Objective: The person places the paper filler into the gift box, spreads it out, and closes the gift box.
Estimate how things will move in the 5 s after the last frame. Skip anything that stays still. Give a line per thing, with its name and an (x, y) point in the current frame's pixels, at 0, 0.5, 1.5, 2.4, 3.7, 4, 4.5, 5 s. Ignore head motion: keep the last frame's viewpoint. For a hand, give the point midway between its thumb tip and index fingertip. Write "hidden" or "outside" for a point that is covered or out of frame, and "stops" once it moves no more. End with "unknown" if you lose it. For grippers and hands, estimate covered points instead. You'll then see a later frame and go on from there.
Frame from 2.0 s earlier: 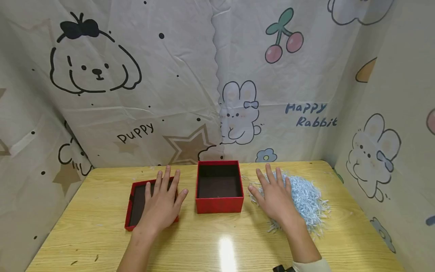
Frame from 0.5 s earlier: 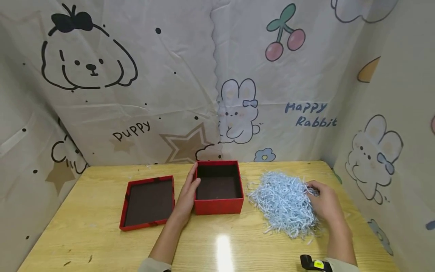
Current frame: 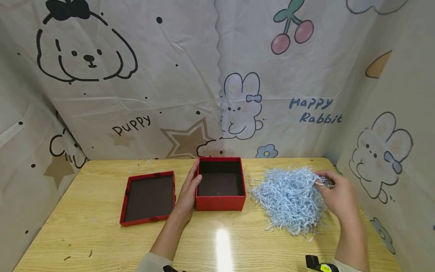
clump of light blue shredded paper: (306, 184) (307, 176) (322, 151) (303, 119) (224, 161) (224, 173) (222, 185) (223, 185)
right hand: (312, 178) (316, 169) (339, 135) (318, 103) (229, 145) (227, 158) (247, 171) (251, 180)

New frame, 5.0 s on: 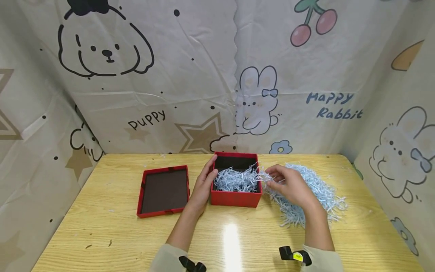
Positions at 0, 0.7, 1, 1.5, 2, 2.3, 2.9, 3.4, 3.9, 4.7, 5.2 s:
right hand: (265, 176) (275, 152) (269, 134) (243, 121) (241, 155) (251, 160) (260, 175) (257, 152) (232, 156) (287, 155) (298, 171)

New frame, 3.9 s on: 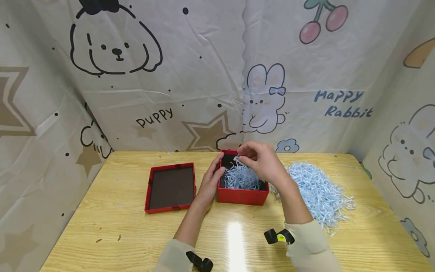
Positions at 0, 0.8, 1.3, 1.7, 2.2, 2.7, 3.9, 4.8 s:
clump of light blue shredded paper: hidden hidden hidden (314, 170) (323, 162) (332, 150) (305, 113) (244, 145)
right hand: (239, 154) (294, 153) (306, 169) (314, 166) (327, 155) (339, 140) (318, 96) (248, 135)

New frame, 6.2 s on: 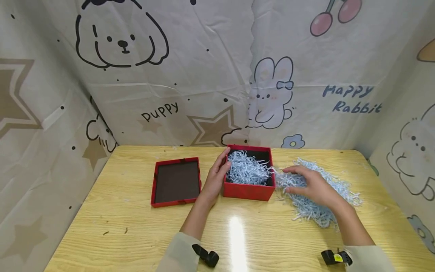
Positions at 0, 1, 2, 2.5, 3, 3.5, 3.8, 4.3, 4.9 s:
clump of light blue shredded paper: hidden (308, 167) (317, 131) (301, 121) (283, 106) (261, 129) (250, 157) (241, 167) (250, 170)
right hand: (282, 178) (313, 155) (325, 114) (307, 102) (289, 87) (259, 113) (249, 142) (239, 170) (292, 165)

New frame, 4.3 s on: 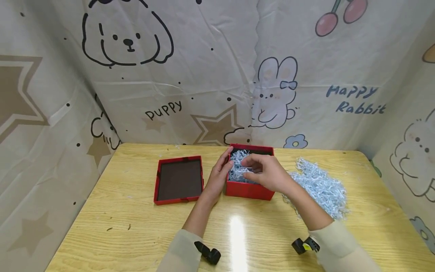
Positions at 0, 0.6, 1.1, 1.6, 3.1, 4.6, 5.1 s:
clump of light blue shredded paper: (243, 166) (252, 169) (252, 169) (252, 169) (252, 169) hidden hidden
clump of light blue shredded paper: hidden hidden (309, 189) (310, 186) (340, 150) (277, 123) (252, 157)
right hand: (242, 168) (295, 165) (302, 184) (315, 176) (372, 115) (284, 87) (254, 140)

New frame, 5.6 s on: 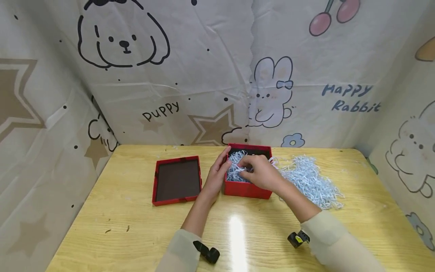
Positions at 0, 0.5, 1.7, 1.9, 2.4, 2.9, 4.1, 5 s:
clump of light blue shredded paper: (311, 184) (311, 184) (307, 187) (310, 181) (319, 167) (325, 159) (293, 128) (250, 163)
right hand: (238, 168) (264, 154) (306, 165) (314, 158) (332, 142) (348, 130) (309, 87) (254, 146)

